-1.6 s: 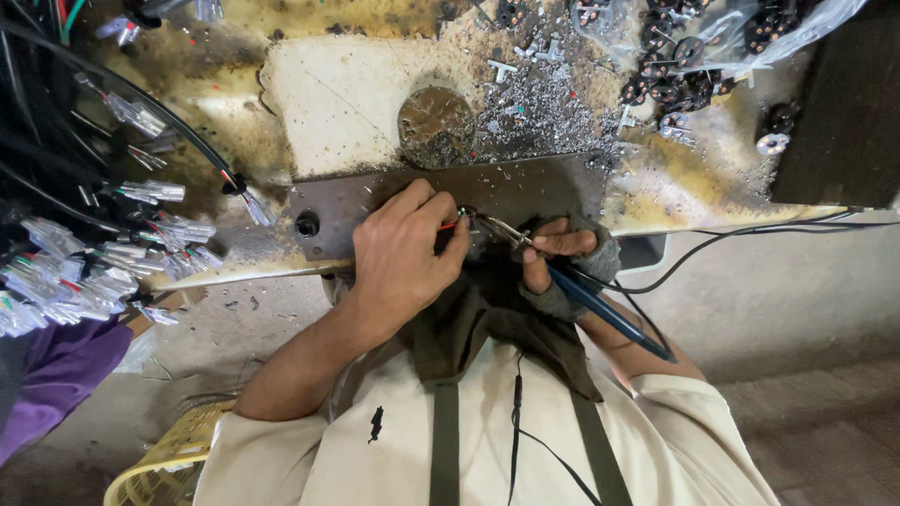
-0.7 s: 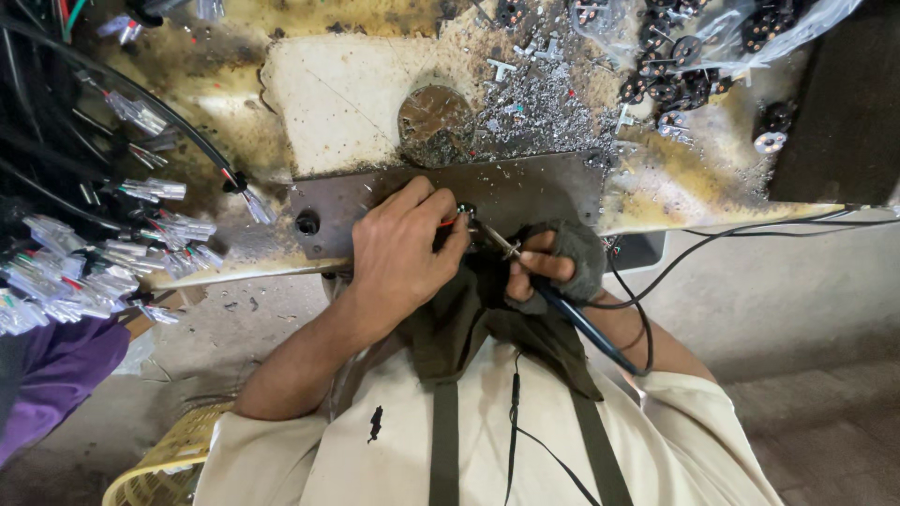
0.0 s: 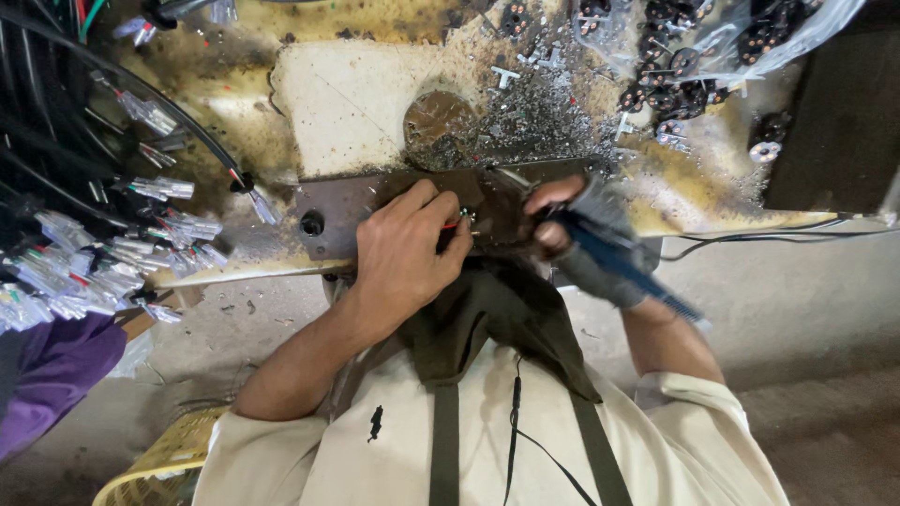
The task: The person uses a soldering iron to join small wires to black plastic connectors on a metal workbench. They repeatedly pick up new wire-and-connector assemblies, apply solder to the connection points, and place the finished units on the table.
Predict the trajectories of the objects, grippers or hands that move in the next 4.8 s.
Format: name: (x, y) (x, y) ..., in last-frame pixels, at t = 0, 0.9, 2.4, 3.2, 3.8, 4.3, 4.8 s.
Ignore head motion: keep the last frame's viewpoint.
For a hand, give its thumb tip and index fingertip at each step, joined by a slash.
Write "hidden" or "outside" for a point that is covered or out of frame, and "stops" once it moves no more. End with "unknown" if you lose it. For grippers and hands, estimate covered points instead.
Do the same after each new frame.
blue-handled soldering iron: (593, 245) (589, 223) (539, 238) (606, 209) (552, 244) (557, 235) (556, 227)
black cable with red and green wires: hidden hidden hidden (498, 216) (467, 232) (448, 216) (465, 226)
round black plastic connector: hidden hidden (493, 200) (474, 193) stops
left hand: (465, 222)/(448, 222) (465, 222)/(448, 221) outside (456, 265)/(456, 238) (452, 254)/(446, 259) (453, 217)/(454, 219) (465, 247)/(456, 218)
right hand: (537, 231)/(536, 207) (573, 198)/(569, 172) (478, 207)/(527, 188) (544, 176)/(602, 158) (479, 232)/(535, 192) (493, 210)/(545, 184) (483, 224)/(502, 209)

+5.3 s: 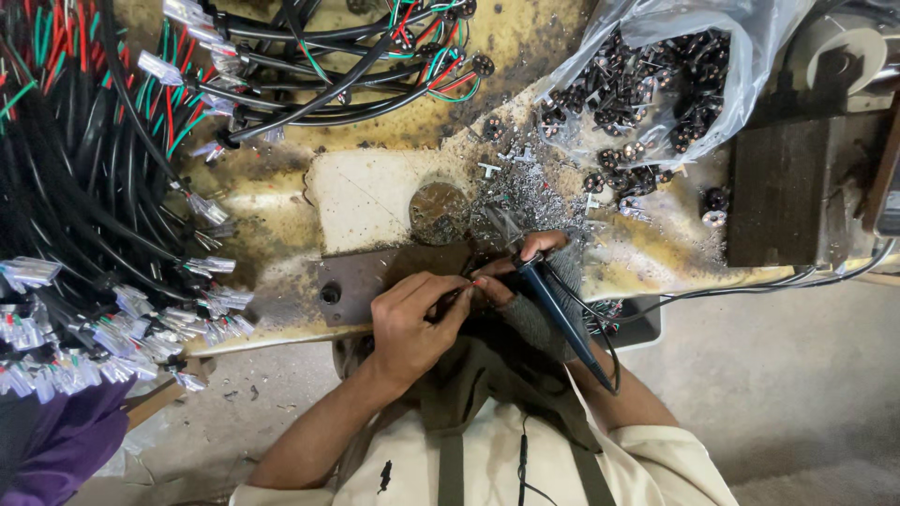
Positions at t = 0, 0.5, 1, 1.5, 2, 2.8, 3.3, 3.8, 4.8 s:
blue-handled soldering iron: (544, 292) (545, 293) (533, 303) (547, 320) (554, 340) (697, 243) (584, 265) (548, 309) (529, 315)
black cable with red and green wires: (458, 288) (460, 281) (416, 239) (447, 288) (448, 291) (425, 284) (414, 278) (409, 261) (446, 289)
round black plastic connector: (480, 260) (480, 260) (486, 266) (472, 278) (472, 278) hidden hidden hidden hidden
left hand: (466, 290)/(461, 281) (461, 279)/(452, 274) (429, 232)/(419, 232) (465, 283)/(459, 274) (464, 285)/(455, 278) (448, 274)/(434, 278) (429, 268)/(433, 276) (421, 243)/(411, 243) (464, 286)/(458, 276)
right hand: (484, 279)/(507, 263) (486, 282)/(526, 254) (488, 286)/(519, 267) (508, 292)/(530, 272) (515, 301)/(530, 290) (674, 175)/(723, 182) (571, 231)/(581, 220) (541, 278)/(526, 254) (484, 294)/(517, 249)

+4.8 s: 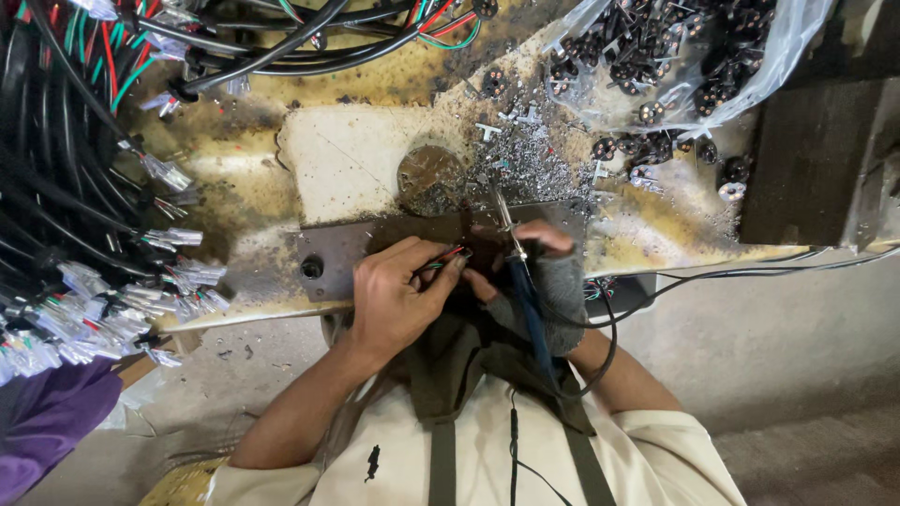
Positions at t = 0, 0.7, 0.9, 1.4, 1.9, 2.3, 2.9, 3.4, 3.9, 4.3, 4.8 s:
blue-handled soldering iron: (526, 292) (545, 335) (532, 335) (541, 337) (533, 342) (545, 318) (525, 296) (541, 293) (547, 283) (544, 281) (538, 286)
black cable with red and green wires: (436, 264) (436, 262) (435, 263) (436, 261) (436, 260) (436, 261) (440, 264) (451, 262) (462, 267) (456, 266) (407, 232)
round black plastic connector: (475, 254) (452, 257) stops
left hand: (456, 261)/(449, 249) (452, 259)/(444, 251) (453, 259)/(444, 249) (454, 259)/(444, 252) (453, 259)/(444, 251) (453, 260)/(441, 254) (459, 270)/(441, 256) (452, 263)/(446, 253) (462, 269)/(461, 259) (460, 268)/(456, 261) (418, 212)/(404, 224)
right hand: (477, 269)/(516, 220) (505, 302)/(518, 296) (506, 307)/(515, 304) (509, 300)/(519, 297) (504, 300)/(507, 306) (517, 291)/(546, 280) (465, 261)/(464, 255) (495, 252)/(478, 246) (476, 258)/(478, 259) (482, 253)/(519, 236) (476, 267)/(484, 265)

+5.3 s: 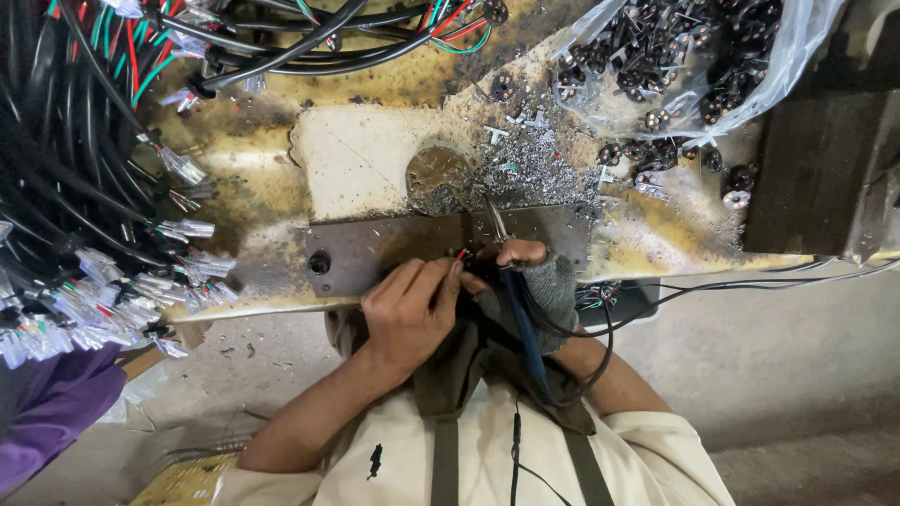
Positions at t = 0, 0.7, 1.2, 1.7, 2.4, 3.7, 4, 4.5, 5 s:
blue-handled soldering iron: (517, 302) (525, 300) (543, 315) (547, 338) (560, 329) (548, 337) (532, 318) (652, 145) (552, 270)
black cable with red and green wires: (457, 261) (455, 260) (440, 268) stops
right hand: (489, 280)/(504, 263) (475, 275)/(513, 256) (502, 283)/(526, 269) (512, 291)/(527, 283) (522, 279)/(537, 268) (513, 306)/(524, 301) (499, 278)/(535, 260) (704, 59)/(663, 85) (544, 229)/(543, 235)

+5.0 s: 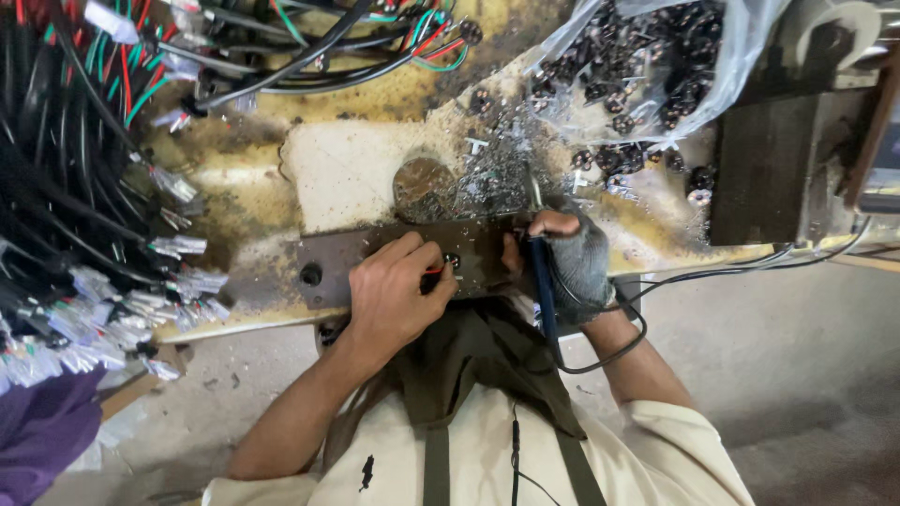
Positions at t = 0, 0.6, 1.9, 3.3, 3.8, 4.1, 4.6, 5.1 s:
blue-handled soldering iron: (541, 270) (518, 272) (516, 287) (554, 281) (545, 279) (539, 275) (528, 325) (541, 271)
black cable with red and green wires: hidden hidden hidden (467, 280) (448, 252) (453, 264) (434, 256) (441, 273)
round black plastic connector: hidden hidden (480, 250) (462, 243) stops
left hand: (449, 267)/(430, 271) (449, 266)/(430, 268) (450, 268)/(433, 268) (433, 327)/(427, 312) (446, 254)/(442, 246) (437, 275)/(445, 247) (434, 248)/(437, 250) (451, 275)/(445, 261)
right hand: (531, 232)/(531, 237) (516, 265)/(497, 238) (466, 263)/(507, 237) (495, 248)/(545, 225) (484, 250)/(521, 233) (473, 250)/(512, 231) (480, 281)/(477, 255) (473, 266)/(490, 245)

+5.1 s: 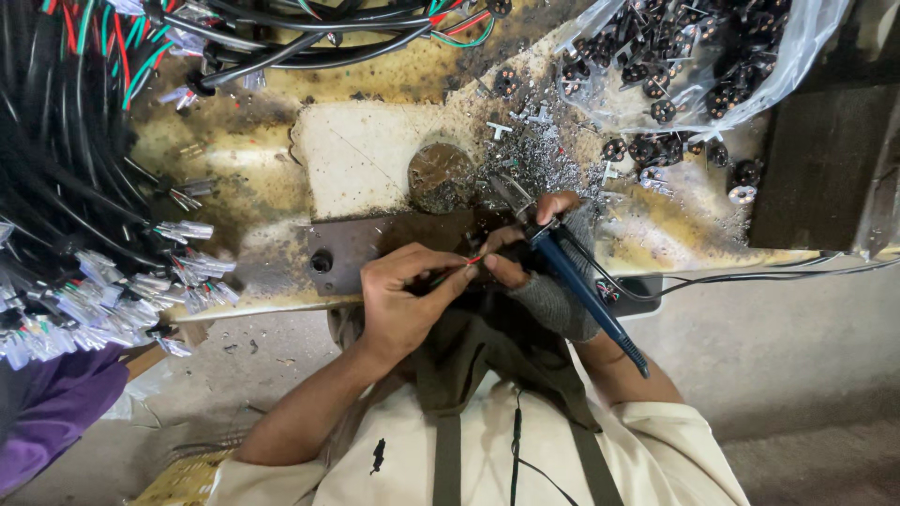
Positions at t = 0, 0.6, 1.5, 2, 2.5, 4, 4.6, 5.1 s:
blue-handled soldering iron: (562, 270) (524, 292) (541, 339) (551, 327) (538, 338) (529, 297) (536, 293) (548, 266)
black cable with red and green wires: (457, 267) (430, 239) (452, 263) (449, 260) (448, 259) (449, 258) (464, 253) (472, 260)
left hand: (467, 270)/(462, 256) (448, 232)/(437, 225) (464, 262)/(457, 254) (466, 260)/(454, 254) (465, 258)/(455, 253) (469, 264)/(451, 253) (461, 261)/(456, 248) (468, 266)/(465, 254)
right hand: (491, 260)/(509, 240) (484, 277)/(511, 242) (516, 287)/(527, 280) (516, 294)/(524, 282) (523, 295)/(529, 317) (497, 259)/(493, 261) (479, 255)/(484, 250) (486, 252)/(528, 216)

